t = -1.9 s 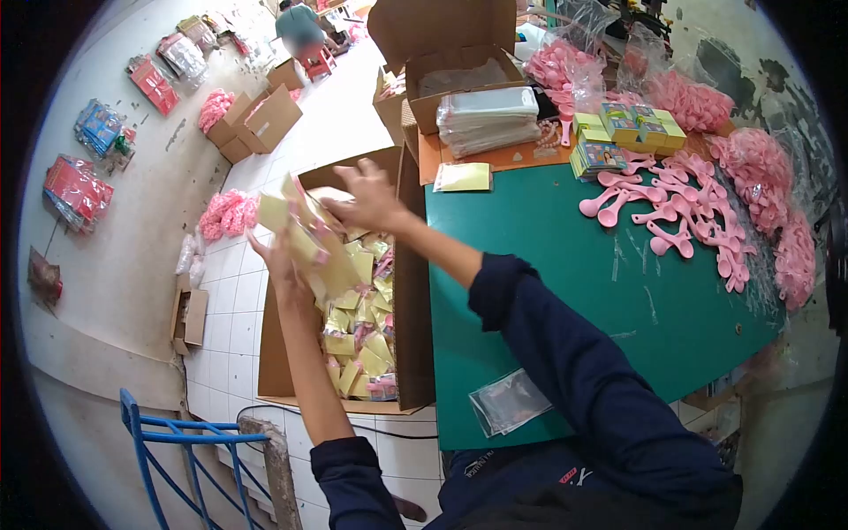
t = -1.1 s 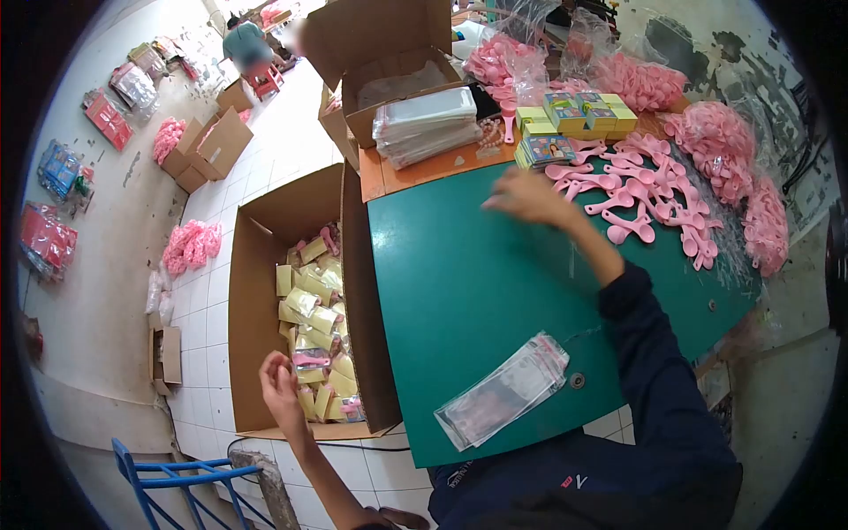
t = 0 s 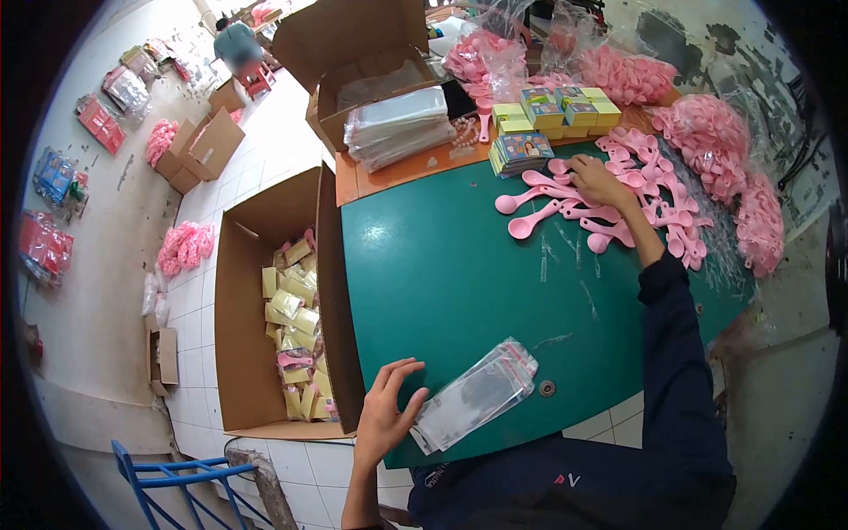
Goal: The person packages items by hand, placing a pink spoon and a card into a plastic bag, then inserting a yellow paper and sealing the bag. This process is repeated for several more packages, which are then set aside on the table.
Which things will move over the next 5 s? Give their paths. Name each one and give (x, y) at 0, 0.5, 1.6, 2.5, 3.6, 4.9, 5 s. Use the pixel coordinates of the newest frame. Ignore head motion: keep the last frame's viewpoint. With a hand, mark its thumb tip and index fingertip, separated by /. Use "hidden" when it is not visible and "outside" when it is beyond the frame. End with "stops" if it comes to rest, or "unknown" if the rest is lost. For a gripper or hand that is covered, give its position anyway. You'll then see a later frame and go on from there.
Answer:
pink spoon: (533, 220) (500, 246) (546, 335) (463, 235) (392, 274) (435, 281) (429, 262)
clear plastic bag: hidden (478, 392) (481, 392) (442, 254) (424, 238) (461, 260) (455, 240)
picture card with yellow back: hidden hidden hidden (499, 159) (522, 145) (463, 246) (451, 234)
left hand: (428, 391)/(421, 365) (486, 377)/(481, 351) (481, 363)/(476, 356) (437, 247)/(431, 217) (408, 218)/(433, 222) (446, 258)/(430, 213) (428, 263)/(419, 211)
right hand: (572, 177)/(567, 168) (497, 246)/(488, 222) (569, 333)/(572, 319) (518, 173)/(530, 151) (537, 141)/(551, 145) (485, 241)/(490, 240) (487, 228)/(496, 228)

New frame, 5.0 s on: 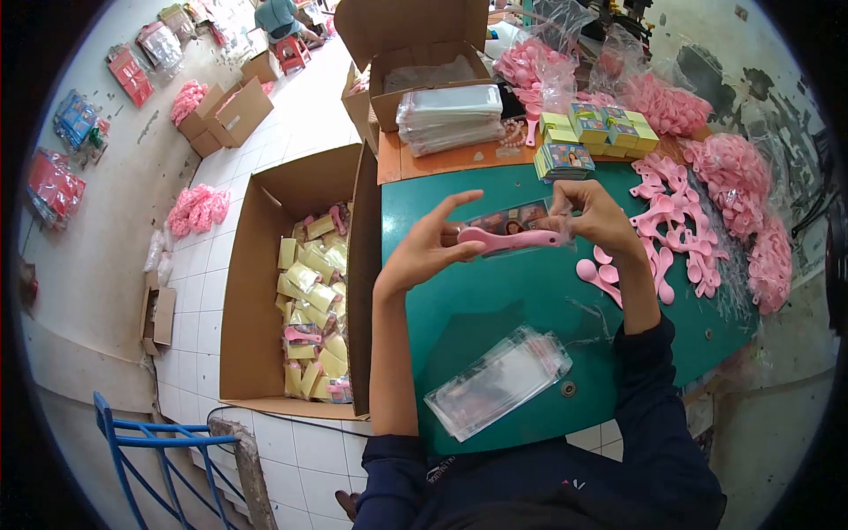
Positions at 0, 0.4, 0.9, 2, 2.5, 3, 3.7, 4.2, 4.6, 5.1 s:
pink spoon: (507, 240) (517, 219) hidden (505, 275) hidden hidden hidden hidden hidden hidden
clear plastic bag: (513, 229) (523, 214) (489, 259) (494, 258) (507, 250) (499, 250) (490, 249) (479, 234) (462, 214) (462, 214)
picture card with yellow back: (511, 223) (519, 207) (485, 239) (491, 246) (503, 236) (497, 243) (489, 244) (478, 229) (463, 210) (463, 210)
pink spoon: (598, 237) (598, 237) (598, 237) (598, 237) (598, 237) (598, 237) (598, 237) (598, 237) (594, 225) (539, 304)
left hand: (485, 247)/(478, 197) (477, 223)/(449, 179) (478, 284)/(461, 254) (476, 286)/(481, 268) (475, 281)/(480, 264) (481, 279)/(481, 279) (475, 271)/(463, 262) (467, 259)/(453, 235) (519, 347)/(510, 325) (515, 336)/(506, 319)
right hand: (545, 223)/(552, 224) (546, 211)/(544, 205) (500, 272)/(489, 256) (641, 227)/(634, 221) (511, 281)/(510, 265) (507, 287)/(509, 273) (509, 266)/(513, 265) (534, 244)/(533, 225) (584, 226)/(587, 207) (548, 273)/(546, 264)

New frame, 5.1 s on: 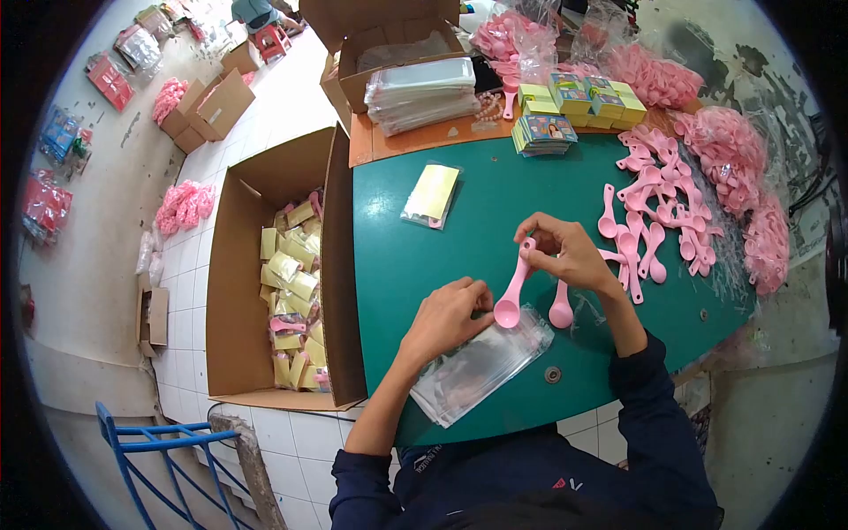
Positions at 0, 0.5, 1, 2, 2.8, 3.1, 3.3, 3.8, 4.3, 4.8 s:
pink spoon: (515, 286) (526, 298) (520, 237) (456, 284) (431, 270) (447, 283) (455, 285) (478, 247) (483, 228) (488, 246)
clear plastic bag: (480, 360) (473, 343) (470, 305) (470, 275) (442, 253) (461, 258) (467, 258) (484, 228) (482, 215) (470, 238)
picture card with yellow back: hidden hidden (546, 126) (536, 123) (497, 213) (481, 245) (472, 253) (481, 223) (478, 208) (456, 224)
left hand: (492, 320)/(483, 302) (489, 308)/(489, 290) (476, 282)/(468, 272) (440, 254)/(463, 262) (445, 204)/(463, 209) (478, 220)/(481, 195) (482, 220)/(469, 183) (435, 216)/(431, 202) (445, 223)/(439, 195) (452, 245)/(442, 231)
right hand: (524, 252)/(521, 243) (533, 269)/(533, 257) (546, 223)/(550, 211) (531, 122)/(528, 135) (536, 196)/(526, 186) (505, 238)/(513, 228) (497, 245)/(504, 241) (513, 213)/(528, 209) (504, 208)/(513, 204) (485, 259)/(473, 230)

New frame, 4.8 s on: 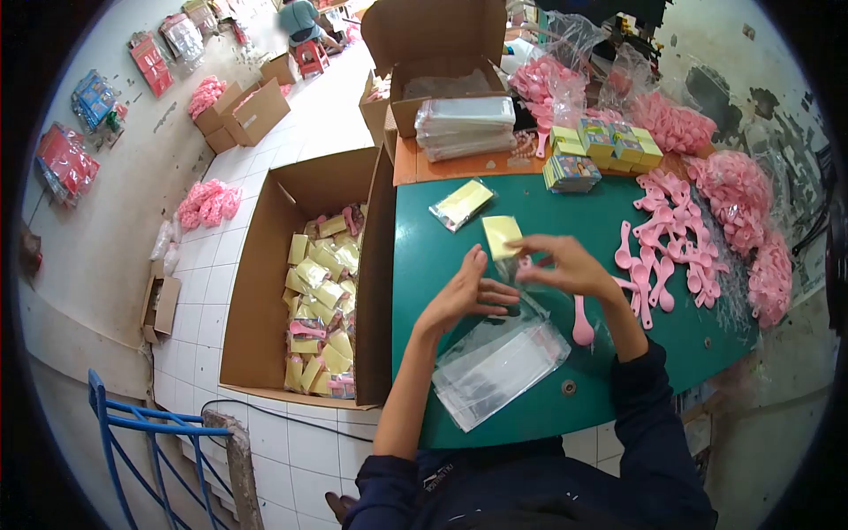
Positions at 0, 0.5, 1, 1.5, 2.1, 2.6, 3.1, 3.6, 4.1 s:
clear plastic bag: (509, 254) (510, 264) (509, 261) (509, 260) (497, 268) (498, 266) (506, 261) stops
picture card with yellow back: (502, 237) (506, 245) (505, 245) (505, 243) (496, 259) (497, 256) stops
left hand: (492, 260)/(479, 250) (486, 292)/(482, 268) (483, 290)/(481, 272) (484, 290)/(484, 274) (496, 295)/(490, 271) (495, 285)/(505, 277) (497, 293)/(498, 284) (495, 286)/(486, 285) (494, 284)/(488, 266)
right hand: (521, 273)/(511, 248) (520, 313)/(518, 301) (511, 319)/(512, 309) (513, 314)/(514, 303) (504, 317)/(506, 307) (670, 214)/(668, 197) (525, 287)/(529, 280) (527, 277)/(531, 280) (524, 279)/(523, 263)

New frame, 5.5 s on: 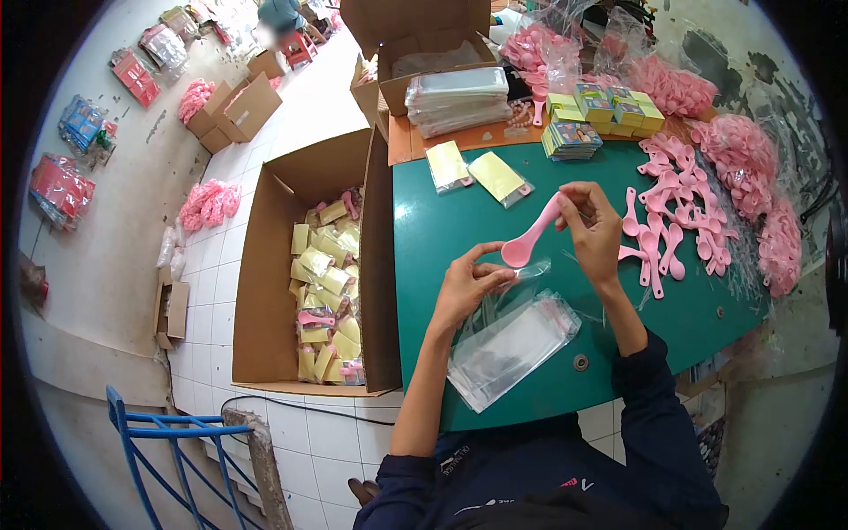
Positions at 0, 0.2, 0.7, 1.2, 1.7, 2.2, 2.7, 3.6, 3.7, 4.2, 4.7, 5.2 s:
pink spoon: (533, 233) (533, 238) (541, 238) (541, 247) (538, 235) (535, 223) (468, 218) (487, 250) (486, 250) (491, 259) (507, 259) (518, 231)
clear plastic bag: (504, 294) (503, 294) (504, 289) (508, 285) (503, 282) (520, 245) (473, 196) (494, 242) (495, 242) (507, 249) (517, 249) (524, 224)
picture card with yellow back: hidden hidden hidden hidden hidden (584, 131) (572, 134) (560, 156) (556, 172) (544, 221) (525, 240) (522, 220)
left hand: (510, 270)/(505, 249) (509, 267)/(505, 247) (509, 263)/(507, 248) (508, 263)/(504, 250) (508, 263)/(507, 249) (507, 225)/(521, 235) (456, 176)/(481, 180) (496, 200)/(513, 213) (495, 201)/(513, 214) (510, 216)/(518, 227) (515, 226)/(507, 205) (498, 232)/(491, 182)

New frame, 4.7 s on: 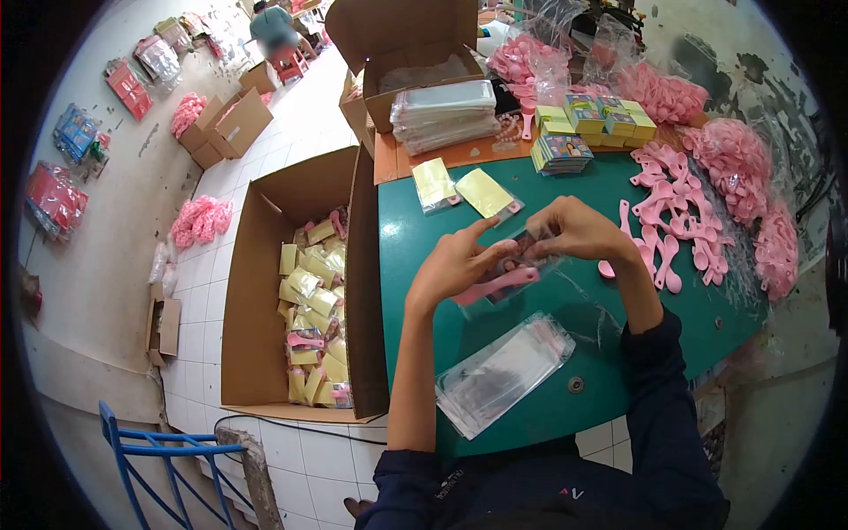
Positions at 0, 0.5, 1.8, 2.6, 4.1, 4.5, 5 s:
pink spoon: (494, 285) (504, 256) hidden (504, 286) hidden hidden (496, 250)
clear plastic bag: (506, 272) (512, 246) (493, 267) (495, 272) (496, 265) (472, 211) (474, 234)
picture card with yellow back: (514, 262) (510, 242) (491, 249) (492, 253) (493, 259) (469, 211) (470, 229)
pink spoon: (610, 269) (610, 269) (610, 269) (610, 269) (610, 269) (612, 258) (614, 245)
left hand: (504, 248)/(495, 225) (485, 255)/(477, 202) (482, 304)/(469, 276) (481, 298)/(492, 291) (491, 297)/(479, 281) (474, 249)/(457, 228) (514, 335)/(506, 321)
right hand: (532, 260)/(542, 244) (529, 237)/(534, 230) (500, 329)/(503, 316) (702, 191)/(706, 178) (520, 275)/(520, 267) (542, 234)/(536, 209) (615, 267)/(607, 251)

